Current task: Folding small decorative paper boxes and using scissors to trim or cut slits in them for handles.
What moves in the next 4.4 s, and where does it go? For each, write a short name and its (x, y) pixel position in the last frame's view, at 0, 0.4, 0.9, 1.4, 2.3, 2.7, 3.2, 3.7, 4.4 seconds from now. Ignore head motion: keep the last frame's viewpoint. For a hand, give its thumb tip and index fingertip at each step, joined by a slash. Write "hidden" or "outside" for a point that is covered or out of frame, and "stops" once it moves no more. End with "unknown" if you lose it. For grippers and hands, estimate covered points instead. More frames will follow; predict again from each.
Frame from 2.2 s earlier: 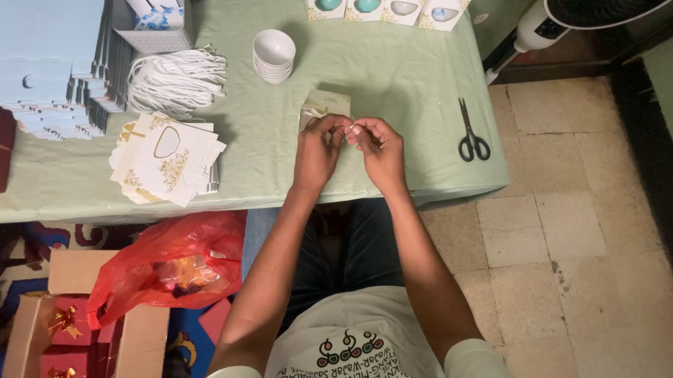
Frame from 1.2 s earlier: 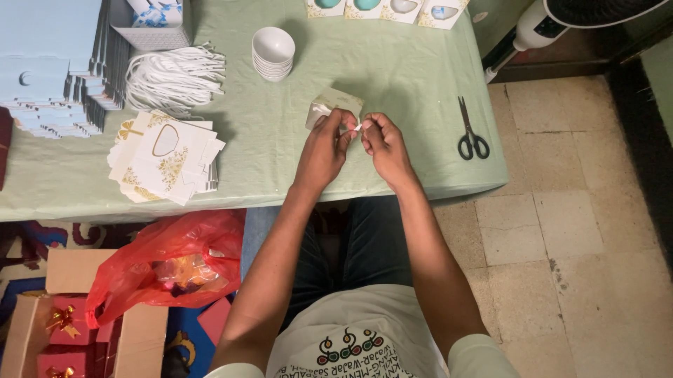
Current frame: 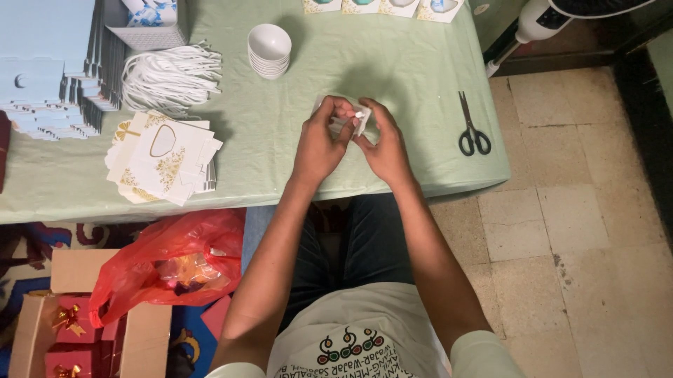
white and gold paper gift box with cord handles: (343, 116) (347, 106) (348, 107) (346, 105) (346, 96) (346, 98) (345, 99) (344, 96) (334, 88)
left hand: (355, 121)/(350, 110) (351, 127)/(355, 116) (350, 120)/(354, 116) (339, 114)/(334, 91) (335, 98)/(332, 100) (322, 93)/(320, 87) (314, 102)/(313, 93) (312, 97)/(309, 87) (227, 75)/(229, 67)
right hand: (351, 136)/(360, 99) (359, 123)/(366, 114) (378, 132)/(371, 135) (372, 125)/(381, 116) (366, 99)/(369, 86) (374, 106)/(374, 94) (374, 107)/(374, 95) (380, 98)/(380, 90) (243, 81)/(243, 77)

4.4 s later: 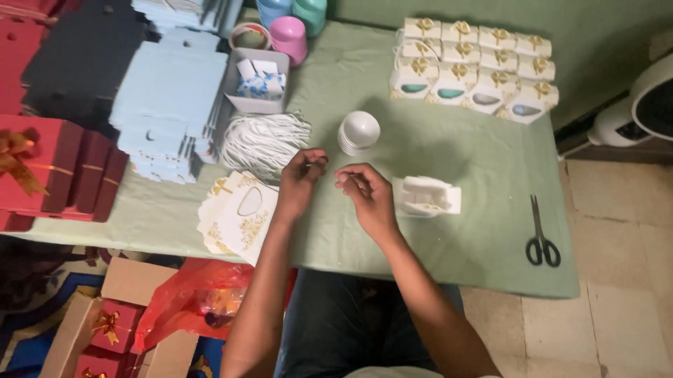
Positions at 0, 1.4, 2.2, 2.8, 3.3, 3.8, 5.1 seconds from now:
small blue and white card: hidden hidden hidden (292, 73) (365, 113) (384, 122) (383, 118)
left hand: (321, 162)/(325, 154) (249, 97)/(250, 100) (243, 81)/(245, 86) (283, 77)/(287, 77) (358, 119)/(359, 114) (371, 152)/(356, 109) (365, 153)/(345, 118)
right hand: (341, 178)/(341, 173) (261, 73)/(261, 77) (259, 69)/(255, 68) (300, 72)/(299, 69) (371, 113)/(370, 110) (390, 122)/(387, 120) (386, 117)/(385, 119)

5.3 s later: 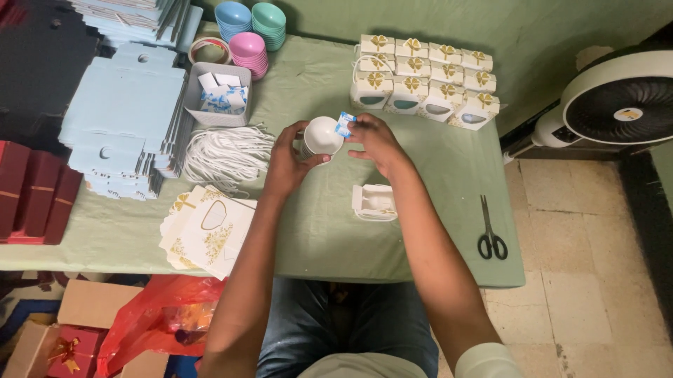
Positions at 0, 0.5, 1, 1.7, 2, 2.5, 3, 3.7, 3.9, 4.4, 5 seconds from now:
white and gold paper gift box with cord handles: (375, 203) (375, 203) (375, 203) (375, 203) (375, 203) (375, 203) (387, 204) (392, 207) (393, 208) (388, 207) (386, 204)
small white bowl: (323, 136) (344, 160) (373, 192) (384, 199) (395, 194) (409, 180) (404, 175) (401, 188) (400, 190) (393, 191) (388, 195)
small blue and white card: (345, 125) (354, 160) (373, 193) (381, 209) (392, 204) (408, 184) (402, 179) (405, 191) (403, 192) (397, 200) hidden
left hand: (331, 158)/(308, 123) (347, 188)/(328, 144) (374, 226)/(362, 177) (383, 235)/(374, 184) (392, 221)/(391, 180) (394, 191)/(384, 164) (380, 216)/(385, 215) (384, 220)/(388, 218) (386, 218)/(390, 216) (389, 227)/(390, 217) (379, 220)/(386, 210)
right hand: (349, 125)/(349, 126) (366, 157)/(365, 156) (387, 193)/(383, 192) (402, 195)/(413, 176) (411, 194)/(406, 182) (431, 187)/(430, 174) (429, 187)/(424, 178) (427, 196)/(426, 182) (427, 197)/(427, 184) (415, 205)/(413, 191) (406, 212)/(399, 203)

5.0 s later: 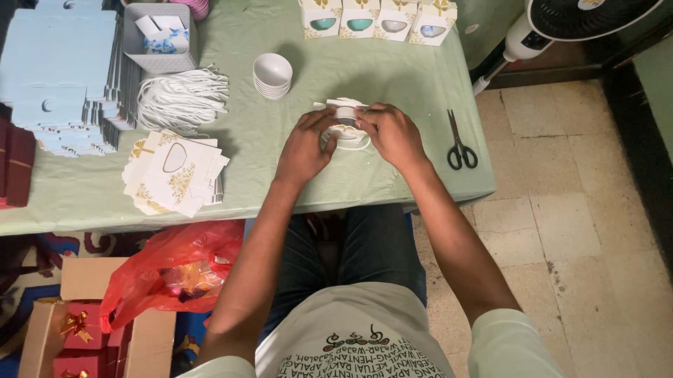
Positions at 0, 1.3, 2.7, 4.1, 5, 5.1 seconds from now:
white and gold paper gift box with cord handles: (346, 126) (349, 117) (345, 115) (334, 140) (328, 159) (329, 158)
small white bowl: (345, 113) (348, 110) (343, 112) (332, 138) (329, 157) (330, 156)
left hand: (336, 136)/(341, 124) (332, 124)/(335, 116) (336, 126)/(329, 119) (332, 150)/(325, 147) (329, 173)/(320, 169) (325, 172)/(320, 169)
right hand: (360, 123)/(352, 115) (360, 122)/(382, 102) (355, 122)/(361, 123) (342, 152)/(346, 152) (336, 172)/(342, 170) (336, 171)/(343, 169)

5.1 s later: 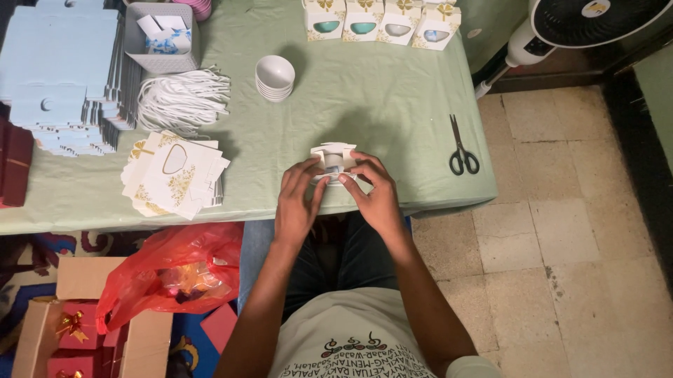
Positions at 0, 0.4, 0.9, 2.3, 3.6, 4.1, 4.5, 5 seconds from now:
left hand: (329, 177)/(323, 173) (321, 171)/(326, 161) (327, 173)/(321, 172) (309, 171)/(309, 165) (304, 173)/(311, 163) (305, 171)/(311, 167) (317, 162)/(310, 164) (315, 162)/(309, 162)
right hand: (340, 176)/(347, 174) (342, 174)/(349, 173) (341, 168)/(347, 169) (321, 160)/(316, 155) (320, 163)/(318, 152) (322, 160)/(318, 156) (323, 159)/(318, 156) (340, 172)/(355, 158)

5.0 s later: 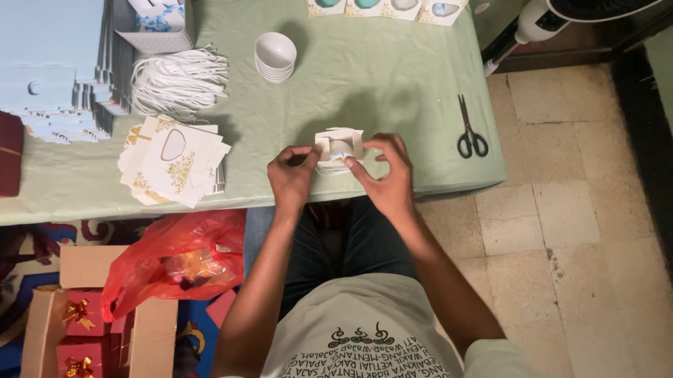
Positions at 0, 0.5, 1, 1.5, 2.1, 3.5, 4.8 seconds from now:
left hand: (319, 149)/(312, 149) (331, 156)/(324, 152) (333, 152)/(324, 158) (332, 150)/(309, 126) (334, 150)/(329, 138) (336, 153)/(334, 146) (336, 157)/(330, 152)
right hand: (347, 159)/(362, 144) (351, 151)/(356, 151) (345, 150)/(353, 155) (344, 149)/(357, 135) (344, 150)/(352, 133) (353, 136)/(345, 127) (364, 142)/(340, 138)

